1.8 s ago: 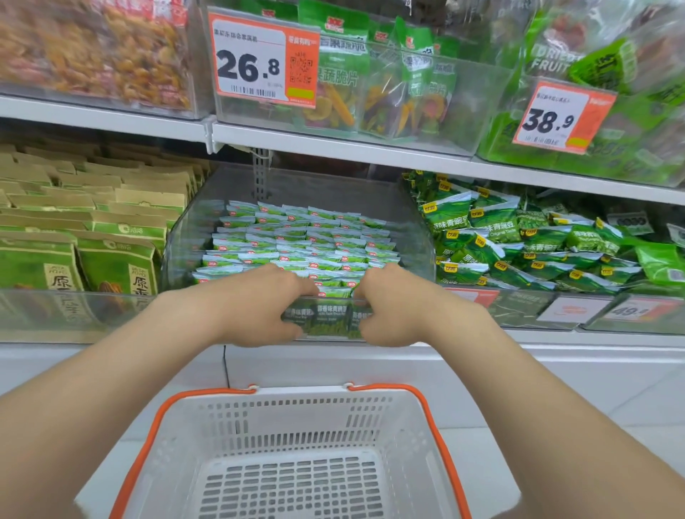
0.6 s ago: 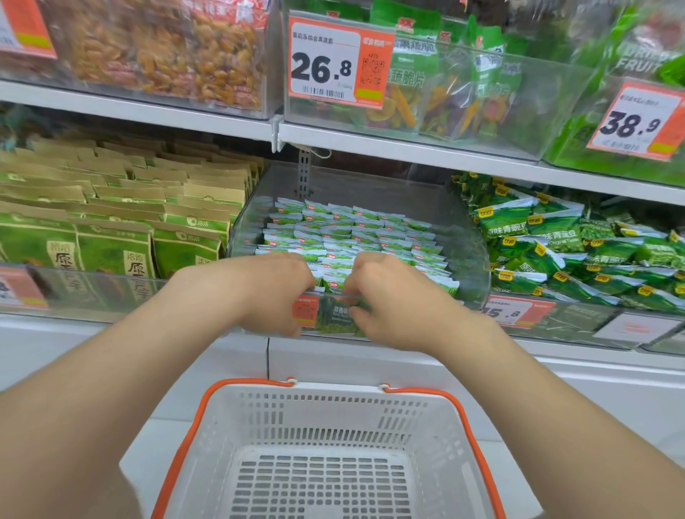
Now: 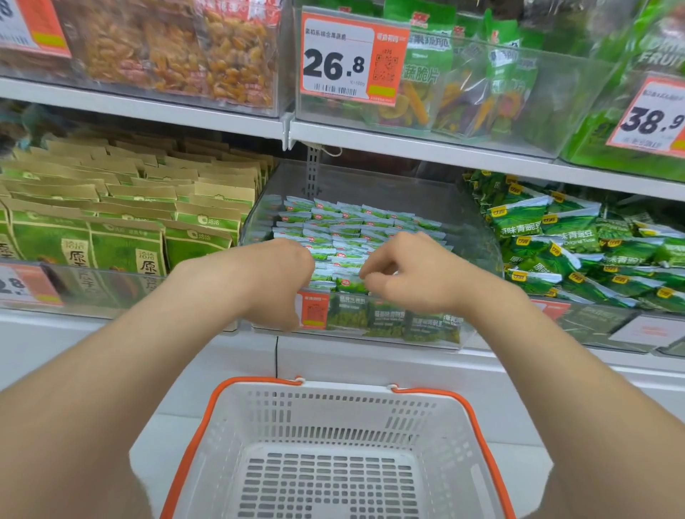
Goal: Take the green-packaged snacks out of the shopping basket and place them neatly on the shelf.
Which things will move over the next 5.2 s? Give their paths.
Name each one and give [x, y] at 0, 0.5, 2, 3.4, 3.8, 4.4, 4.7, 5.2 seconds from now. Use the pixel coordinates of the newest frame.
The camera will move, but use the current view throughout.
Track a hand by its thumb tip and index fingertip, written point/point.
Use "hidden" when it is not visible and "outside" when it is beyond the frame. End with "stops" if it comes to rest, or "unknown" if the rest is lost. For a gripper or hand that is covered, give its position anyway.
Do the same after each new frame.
clear plastic bin of small green pea snack packets: [362, 262] [360, 261] [359, 259] [359, 259] [359, 259] [359, 259] [363, 257] [362, 242]
left hand: [301, 318]/[283, 301] [300, 316]/[288, 295] [353, 250]/[328, 222] [353, 238]/[327, 211] [361, 239]/[331, 212] [362, 265]/[348, 275] [328, 321]/[325, 311] [319, 279]/[324, 279]
right hand: [368, 277]/[373, 289] [357, 298]/[359, 305] [374, 243]/[392, 225] [385, 226]/[396, 213] [384, 236]/[396, 217] [378, 255]/[378, 238] [399, 313]/[401, 315] [396, 281]/[389, 278]

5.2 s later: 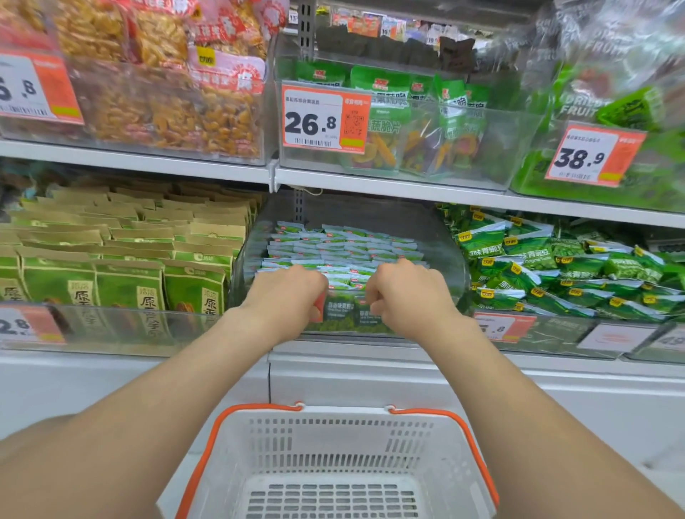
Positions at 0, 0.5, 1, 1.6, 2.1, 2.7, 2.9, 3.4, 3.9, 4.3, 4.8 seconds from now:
clear plastic bin of small green pea snack packets: [346, 270] [347, 272] [360, 275] stops
left hand: [307, 306]/[312, 306] [321, 327]/[321, 306] [185, 249]/[203, 244] [149, 229]/[150, 205] [69, 214]/[85, 223] [92, 220]/[112, 223] [94, 220]/[96, 225] [104, 218]/[120, 216] [99, 221]/[117, 221] [96, 222]/[116, 214] [89, 219]/[116, 215]
right hand: [377, 304]/[371, 301] [361, 306]/[383, 306] [248, 294]/[238, 286] [170, 222]/[211, 214] [134, 209]/[149, 235] [148, 214]/[167, 223] [150, 226]/[172, 234] [151, 218]/[150, 222] [145, 213]/[156, 234] [158, 212]/[166, 237] [154, 216]/[164, 235]

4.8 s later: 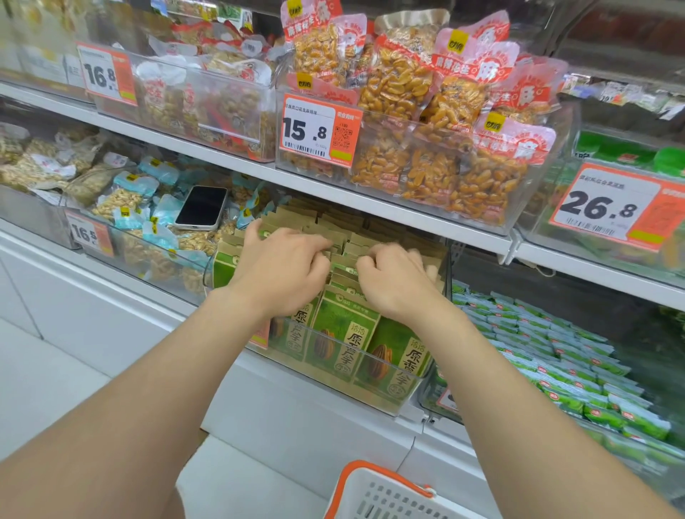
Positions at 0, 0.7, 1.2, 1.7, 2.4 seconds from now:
left hand: [321, 251]/[331, 247] [316, 264]/[315, 251] [315, 332]/[310, 323] [326, 314]/[321, 304] [437, 360]/[420, 339]
right hand: [371, 259]/[366, 276] [372, 288]/[369, 265] [368, 376]/[396, 375] [373, 337]/[404, 333] [462, 386]/[471, 375]

